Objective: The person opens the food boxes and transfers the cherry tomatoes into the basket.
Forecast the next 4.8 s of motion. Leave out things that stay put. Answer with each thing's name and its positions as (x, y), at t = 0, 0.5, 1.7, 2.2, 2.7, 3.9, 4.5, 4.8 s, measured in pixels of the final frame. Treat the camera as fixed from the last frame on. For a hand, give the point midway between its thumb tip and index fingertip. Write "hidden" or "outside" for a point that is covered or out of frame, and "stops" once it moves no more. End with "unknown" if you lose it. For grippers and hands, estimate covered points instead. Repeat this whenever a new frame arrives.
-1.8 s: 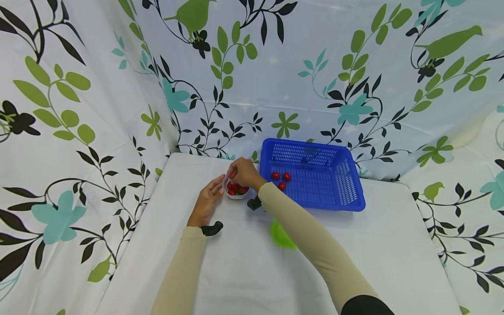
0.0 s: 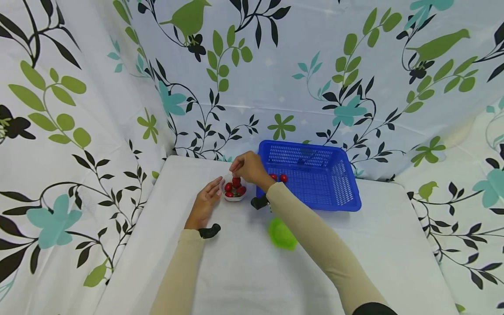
red cherry tomato: (236, 182) (248, 170) (288, 171) (290, 176) stops
right hand: (228, 173) (242, 162) (284, 164) (287, 168) (286, 171) (279, 162) (256, 163) (245, 171)

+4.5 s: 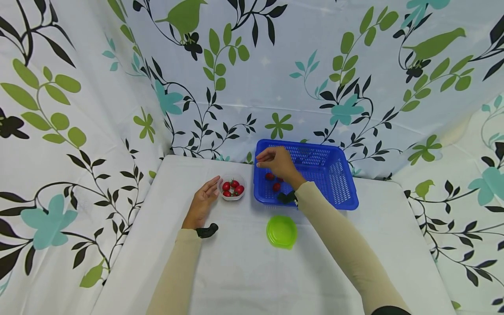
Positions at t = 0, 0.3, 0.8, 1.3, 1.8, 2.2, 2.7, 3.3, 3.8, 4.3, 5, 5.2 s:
dark red cherry tomato with stem: hidden hidden hidden hidden hidden hidden (231, 192) (232, 189) (235, 182) (241, 175) (249, 172) (251, 171)
right hand: (253, 162) (242, 171) (232, 184) (231, 189) (229, 189) (230, 190) (229, 188) (230, 182) (233, 175) (236, 170) (245, 166) (247, 166)

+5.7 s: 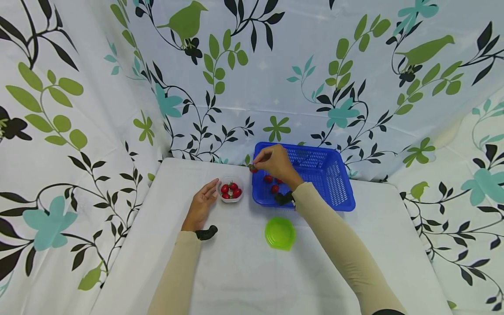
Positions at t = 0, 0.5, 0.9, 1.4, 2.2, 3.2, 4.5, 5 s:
dark red cherry tomato with stem: (254, 169) (260, 167) (267, 166) (277, 168) (287, 171) (294, 177) stops
right hand: (251, 165) (258, 162) (265, 162) (275, 164) (285, 166) (292, 171) stops

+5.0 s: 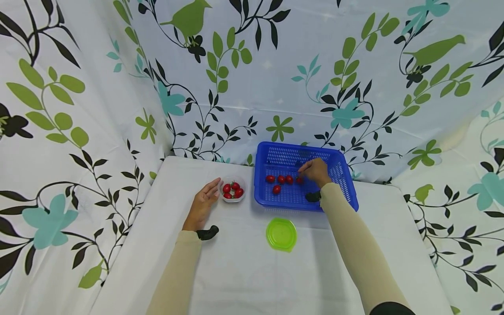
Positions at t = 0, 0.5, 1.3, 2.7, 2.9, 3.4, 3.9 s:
right hand: (296, 174) (289, 163) (253, 166) (225, 188) stops

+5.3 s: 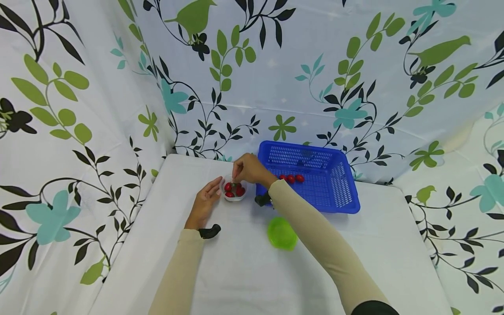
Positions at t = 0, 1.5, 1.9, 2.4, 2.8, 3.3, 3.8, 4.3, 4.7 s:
cherry tomato with green stem: (235, 187) (257, 172) (264, 173) (272, 173) (279, 175) (287, 174) (289, 177) (288, 179) (288, 181)
right hand: (230, 180) (254, 167) (262, 167) (270, 168) (278, 168) (285, 170) (287, 171) (287, 174) (286, 176)

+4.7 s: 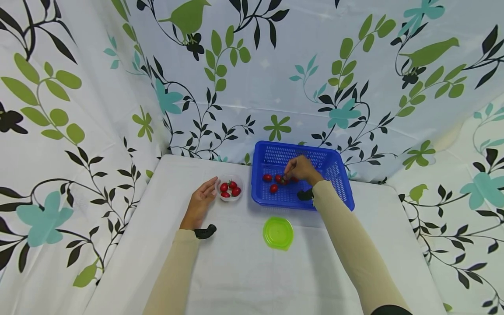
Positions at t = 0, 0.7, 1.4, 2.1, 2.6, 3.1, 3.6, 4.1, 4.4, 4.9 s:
right hand: (282, 176) (282, 179) (281, 180) (280, 175) (265, 166) (245, 166) (231, 172) (227, 180) stops

